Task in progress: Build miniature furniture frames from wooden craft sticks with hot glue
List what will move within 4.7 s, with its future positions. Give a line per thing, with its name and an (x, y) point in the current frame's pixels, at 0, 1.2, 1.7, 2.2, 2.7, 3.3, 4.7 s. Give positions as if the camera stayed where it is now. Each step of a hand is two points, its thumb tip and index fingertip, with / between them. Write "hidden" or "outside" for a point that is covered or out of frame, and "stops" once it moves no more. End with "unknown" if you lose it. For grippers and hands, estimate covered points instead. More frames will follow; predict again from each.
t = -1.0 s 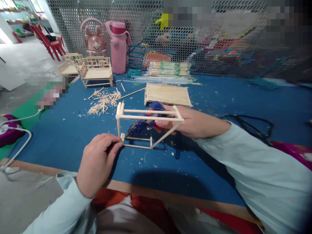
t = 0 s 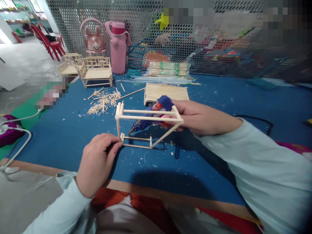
rectangular wooden stick frame: (143, 127) (143, 127) (143, 127) (141, 125) (158, 125) (156, 122) (141, 131)
blue hot glue gun: (158, 110) (172, 93) stops
left hand: (120, 143)/(120, 143) (120, 143)/(121, 143) (121, 142)/(121, 142) (121, 138)/(122, 138) (128, 137)/(129, 135) (127, 133)/(127, 133) (139, 134)/(136, 135)
right hand: (160, 119)/(153, 119) (134, 139)/(138, 138) (135, 134)/(137, 136) (162, 133)/(158, 133) (167, 145)/(163, 141) (166, 138)/(160, 136) (150, 150)/(152, 149)

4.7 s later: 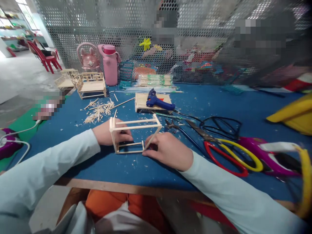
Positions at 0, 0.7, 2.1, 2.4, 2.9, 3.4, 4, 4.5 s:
rectangular wooden stick frame: (134, 136) (145, 144) (142, 140) (138, 148) (137, 148) (132, 142) (145, 132) (139, 144)
left hand: (132, 138)/(130, 140) (135, 143)/(132, 148) (134, 130)/(129, 140) (135, 134)/(129, 142) (138, 135)/(129, 144) (140, 140)/(130, 146) (125, 114)/(126, 119) (129, 129)/(125, 125)
right hand: (142, 153)/(145, 152) (143, 150)/(146, 154) (144, 144)/(147, 147) (143, 144)/(146, 147) (142, 143)/(145, 146) (144, 142)/(145, 145) (148, 135)/(149, 139) (153, 127)/(151, 130)

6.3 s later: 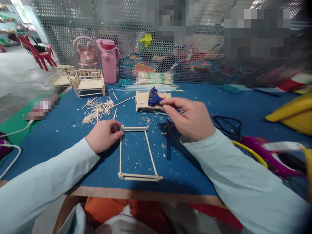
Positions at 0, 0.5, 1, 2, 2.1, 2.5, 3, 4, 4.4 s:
blue hot glue gun: (156, 99) (156, 99) (156, 99) (156, 99) (156, 99) (156, 99) (158, 101) (169, 97) (169, 97)
slatted wooden stick platform: (153, 102) (153, 102) (153, 102) (153, 102) (153, 102) (153, 102) (154, 102) (163, 98) (163, 98)
right hand: (165, 106)/(159, 104) (163, 114)/(169, 100) (160, 118)/(156, 116) (152, 128)/(148, 131) (155, 130)/(154, 132) (165, 129)/(166, 132) (171, 110)/(172, 103) (158, 124)/(155, 124) (147, 128)/(145, 130)

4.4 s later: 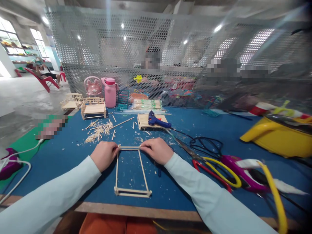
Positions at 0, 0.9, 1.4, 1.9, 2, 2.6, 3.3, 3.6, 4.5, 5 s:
rectangular wooden stick frame: (131, 171) (130, 169) (130, 169) (130, 170) (129, 170) (128, 171) (120, 169) (118, 165) (134, 136) (123, 125)
left hand: (118, 148)/(117, 153) (103, 132)/(105, 131) (105, 132)/(106, 139) (113, 141)/(109, 141) (114, 140)/(110, 142) (112, 135)/(109, 140) (108, 129)/(106, 126) (109, 131)/(109, 126) (123, 141)/(127, 136) (113, 129)/(113, 127)
right hand: (140, 147)/(139, 149) (148, 154)/(152, 155) (162, 163)/(163, 162) (144, 170)/(138, 170) (143, 170)/(138, 171) (143, 173)/(139, 174) (131, 173)/(134, 175) (131, 171)/(127, 171) (147, 134)/(142, 131) (156, 127)/(151, 126)

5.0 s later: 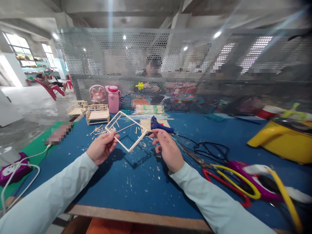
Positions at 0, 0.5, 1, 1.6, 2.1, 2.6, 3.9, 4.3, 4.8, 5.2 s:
rectangular wooden stick frame: (126, 131) (127, 134) (131, 137) (129, 142) (129, 147) (129, 147) (135, 149) (134, 150) stops
left hand: (116, 134)/(116, 133) (117, 135)/(117, 135) (125, 142)/(125, 142) (122, 137)/(124, 138) (124, 153)/(128, 157) (94, 163)/(97, 162) (112, 133)/(116, 131) (114, 138)/(115, 138) (118, 136)/(120, 136) (118, 138)/(119, 137)
right hand: (159, 132)/(153, 131) (152, 142)/(150, 136) (159, 131)/(157, 130) (154, 135)/(151, 130) (159, 133)/(157, 133) (162, 140)/(155, 132) (145, 140)/(143, 143) (144, 141)/(142, 144) (147, 137)/(147, 142) (143, 139)/(143, 142)

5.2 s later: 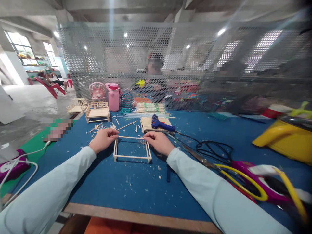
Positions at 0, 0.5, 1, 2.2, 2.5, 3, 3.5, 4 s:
right hand: (144, 138)/(143, 140) (152, 129)/(149, 132) (163, 157)/(166, 156) (149, 137)/(141, 135) (135, 140)/(135, 137) (146, 120)/(147, 129) (171, 131)/(166, 123) (148, 143)/(146, 137)

